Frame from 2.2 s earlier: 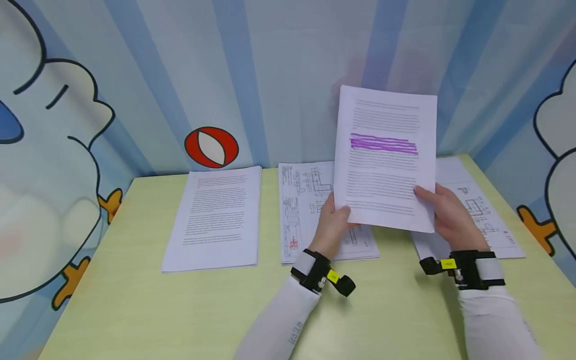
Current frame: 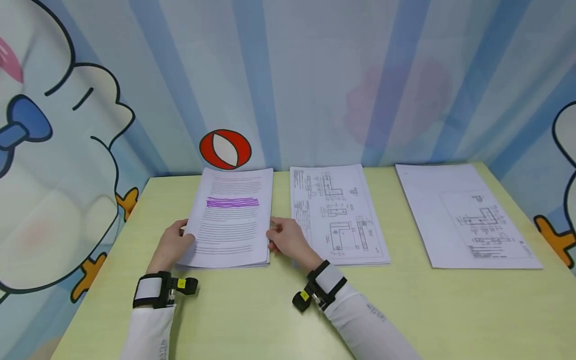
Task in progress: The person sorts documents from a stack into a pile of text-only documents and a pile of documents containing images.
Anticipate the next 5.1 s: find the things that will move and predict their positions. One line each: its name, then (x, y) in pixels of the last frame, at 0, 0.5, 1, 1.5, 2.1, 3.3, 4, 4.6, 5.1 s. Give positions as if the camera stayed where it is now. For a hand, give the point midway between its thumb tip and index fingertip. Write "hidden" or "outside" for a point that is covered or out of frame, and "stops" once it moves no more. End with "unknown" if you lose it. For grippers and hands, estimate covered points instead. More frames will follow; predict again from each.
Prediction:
sheet with small technical drawing: (462, 214) (462, 214) (462, 214) (462, 214) (462, 214) (462, 214) (453, 212) (434, 211) (423, 196)
left hand: (196, 225) (193, 227) (193, 218) (231, 188) (305, 189) (397, 226) (412, 233) (400, 230) (379, 221)
right hand: (269, 221) (263, 221) (266, 217) (305, 197) (373, 184) (466, 211) (464, 213) (447, 212) (448, 187)

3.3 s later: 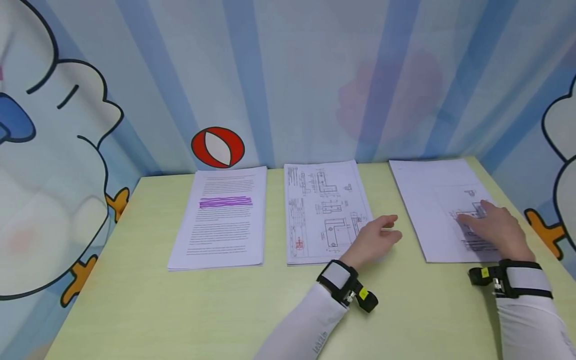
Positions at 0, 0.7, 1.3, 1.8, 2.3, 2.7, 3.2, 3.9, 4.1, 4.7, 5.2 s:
sheet with small technical drawing: (452, 209) (446, 207) (428, 206) (418, 192) (388, 172) (353, 176) (332, 200) (331, 210) stops
left hand: (391, 222) (407, 229) (394, 226) (374, 217) (342, 204) (315, 214) (292, 223) (288, 226) (288, 225) (316, 204) (361, 212)
right hand: (459, 206) (457, 208) (440, 207) (441, 183) (404, 187) (373, 195) (358, 206) (361, 213) (361, 213) (388, 200) (448, 198)

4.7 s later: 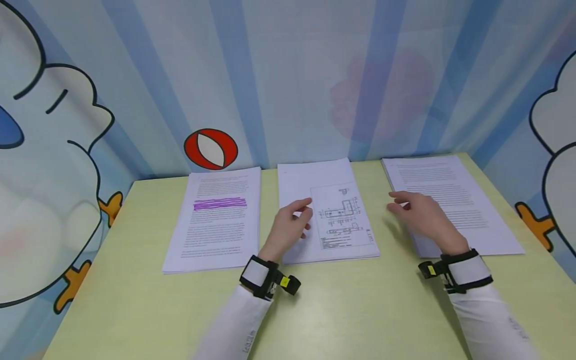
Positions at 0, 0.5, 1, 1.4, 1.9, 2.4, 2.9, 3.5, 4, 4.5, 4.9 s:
plain text sheet: (447, 203) (447, 203) (447, 203) (447, 203) (447, 203) (439, 204) (428, 204) (417, 196) (386, 165) (339, 164) (301, 169)
left hand: (310, 203) (355, 211) (391, 228) (403, 230) (400, 227) (398, 226) (401, 225) (385, 221) (349, 203) (300, 202) (267, 196)
right hand: (381, 198) (439, 194) (455, 203) (450, 204) (453, 202) (455, 203) (449, 202) (438, 195) (406, 177) (362, 183) (329, 189)

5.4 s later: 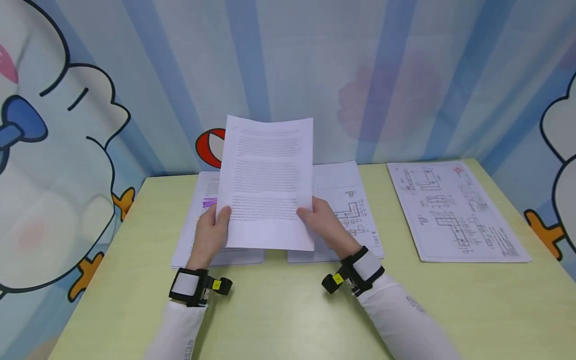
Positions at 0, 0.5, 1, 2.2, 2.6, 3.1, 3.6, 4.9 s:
plain text sheet: (267, 183) (228, 204) (226, 215) stops
technical drawing sheet with red stamp: (453, 210) (453, 210) (453, 210) (453, 210) (453, 210) (453, 210) (453, 210) (430, 206)
left hand: (233, 203) (194, 220) (189, 223) (234, 188) (285, 185) (341, 201) (375, 216) (401, 228)
right hand: (296, 201) (265, 215) (263, 224) (299, 200) (345, 188) (401, 184) (443, 197) (445, 209)

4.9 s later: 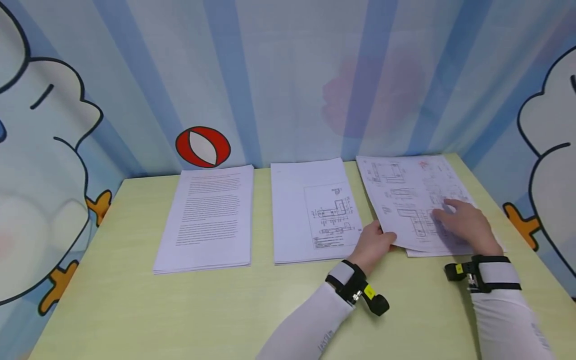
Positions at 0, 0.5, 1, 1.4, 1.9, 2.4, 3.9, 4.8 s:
technical drawing sheet with red stamp: (415, 203) (404, 192) (385, 166) (349, 163) (319, 196) (319, 209) stops
left hand: (387, 224) (370, 218) (342, 202) (309, 196) (280, 213) (278, 221) (351, 209) (391, 223)
right hand: (430, 204) (430, 190) (403, 180) (374, 182) (352, 195) (350, 205) (428, 190) (442, 205)

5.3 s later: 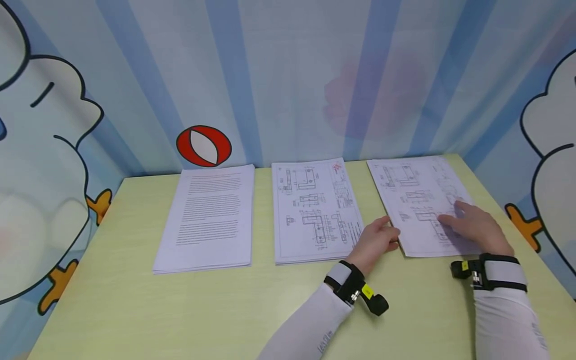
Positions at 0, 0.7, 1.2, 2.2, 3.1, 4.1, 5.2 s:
full-page technical drawing sheet: (425, 205) (409, 199) (384, 172) (320, 197) (318, 209) stops
left hand: (387, 220) (375, 218) (348, 202) (279, 210) (278, 222) (347, 210) (389, 218)
right hand: (438, 208) (429, 201) (403, 183) (353, 199) (345, 213) (419, 193) (443, 205)

